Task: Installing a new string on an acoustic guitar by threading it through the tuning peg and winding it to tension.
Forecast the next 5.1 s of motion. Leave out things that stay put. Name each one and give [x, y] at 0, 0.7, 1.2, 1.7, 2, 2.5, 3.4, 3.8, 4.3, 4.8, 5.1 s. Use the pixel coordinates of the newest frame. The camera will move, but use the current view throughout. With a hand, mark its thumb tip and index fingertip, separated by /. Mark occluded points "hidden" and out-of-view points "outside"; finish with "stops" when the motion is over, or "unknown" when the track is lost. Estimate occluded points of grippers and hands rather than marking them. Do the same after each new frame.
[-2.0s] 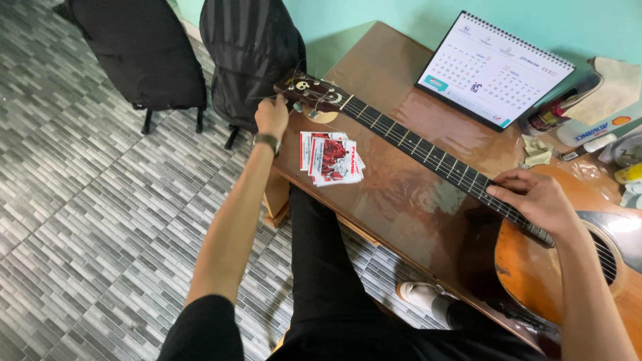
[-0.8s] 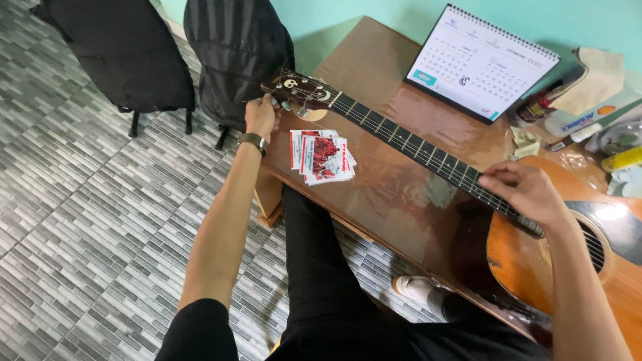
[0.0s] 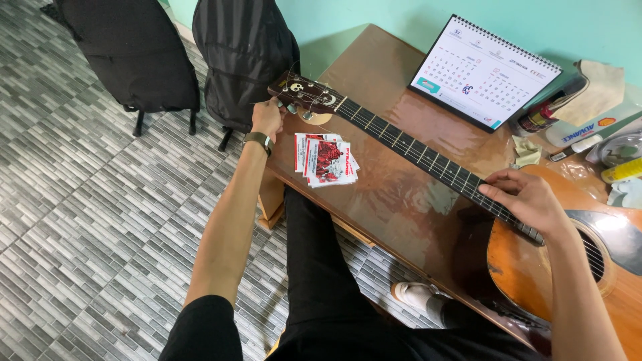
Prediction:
thin metal guitar string: [415, 152] [415, 151] [404, 123] [319, 90] [308, 76] [331, 66] [321, 54] [359, 40] [368, 48] [362, 38] [355, 37]
left hand: [273, 97]/[283, 109] [274, 98]/[287, 105] [282, 64]/[282, 72] [291, 30]/[288, 41] [275, 1]/[282, 12] [315, 82]/[325, 49] [308, 47]/[304, 52] [280, 29]/[276, 8] [303, 68]/[298, 69] [256, 29]/[267, 34] [256, 27]/[261, 29]
right hand: [480, 188]/[484, 186] [486, 182]/[486, 183] [452, 129]/[452, 126] [313, 97]/[312, 92] [306, 79]/[305, 80] [327, 59]/[323, 58] [318, 52]/[319, 54] [370, 27]/[359, 36] [373, 37]/[368, 44] [361, 38]/[360, 36] [353, 35]/[351, 43]

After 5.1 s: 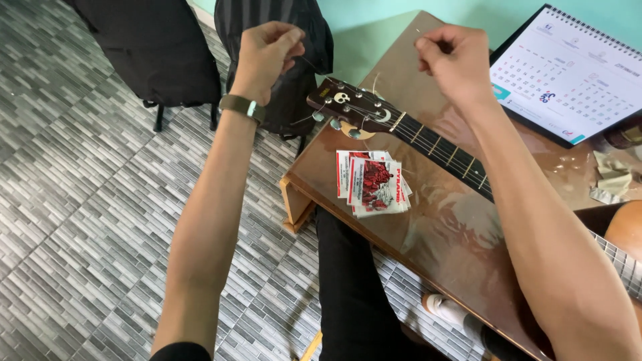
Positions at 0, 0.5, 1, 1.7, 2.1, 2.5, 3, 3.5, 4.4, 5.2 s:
thin metal guitar string: [416, 40] [380, 50] [463, 133] [507, 196] [507, 196] [425, 152] [379, 129] [365, 113] [360, 92] [346, 93]
left hand: [296, 33]/[303, 35] [323, 50]/[312, 3] [263, 57]/[265, 42] [369, 130]/[376, 116] [371, 140]/[374, 140] [343, 145]/[347, 142] [329, 134]/[333, 129] [349, 117]/[352, 114] [351, 100]/[358, 95] [339, 101]/[342, 89]
right hand: [419, 41]/[415, 51] [378, 56]/[380, 43] [489, 142]/[482, 139] outside outside [437, 171]/[437, 163] [384, 139]/[387, 137] [366, 135]/[382, 124] [368, 89]/[366, 86] [362, 99]/[352, 100]

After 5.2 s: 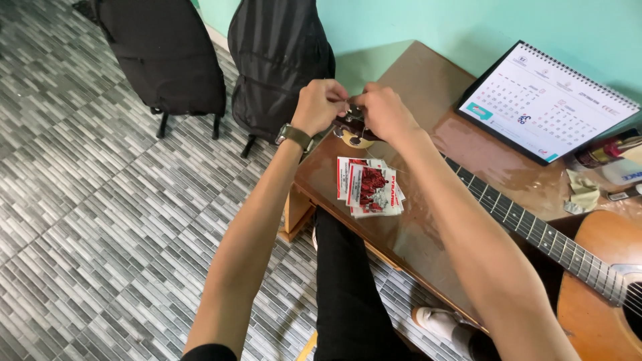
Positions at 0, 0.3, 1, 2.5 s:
thin metal guitar string: [351, 102] [358, 105] [358, 113] [354, 117]
left hand: [346, 108]/[348, 98] [334, 108]/[329, 97] [350, 121]/[347, 102] [348, 127]/[356, 121]
right hand: [366, 108]/[357, 108] [365, 103]/[361, 97] [362, 113]/[361, 112] [370, 133]/[362, 117]

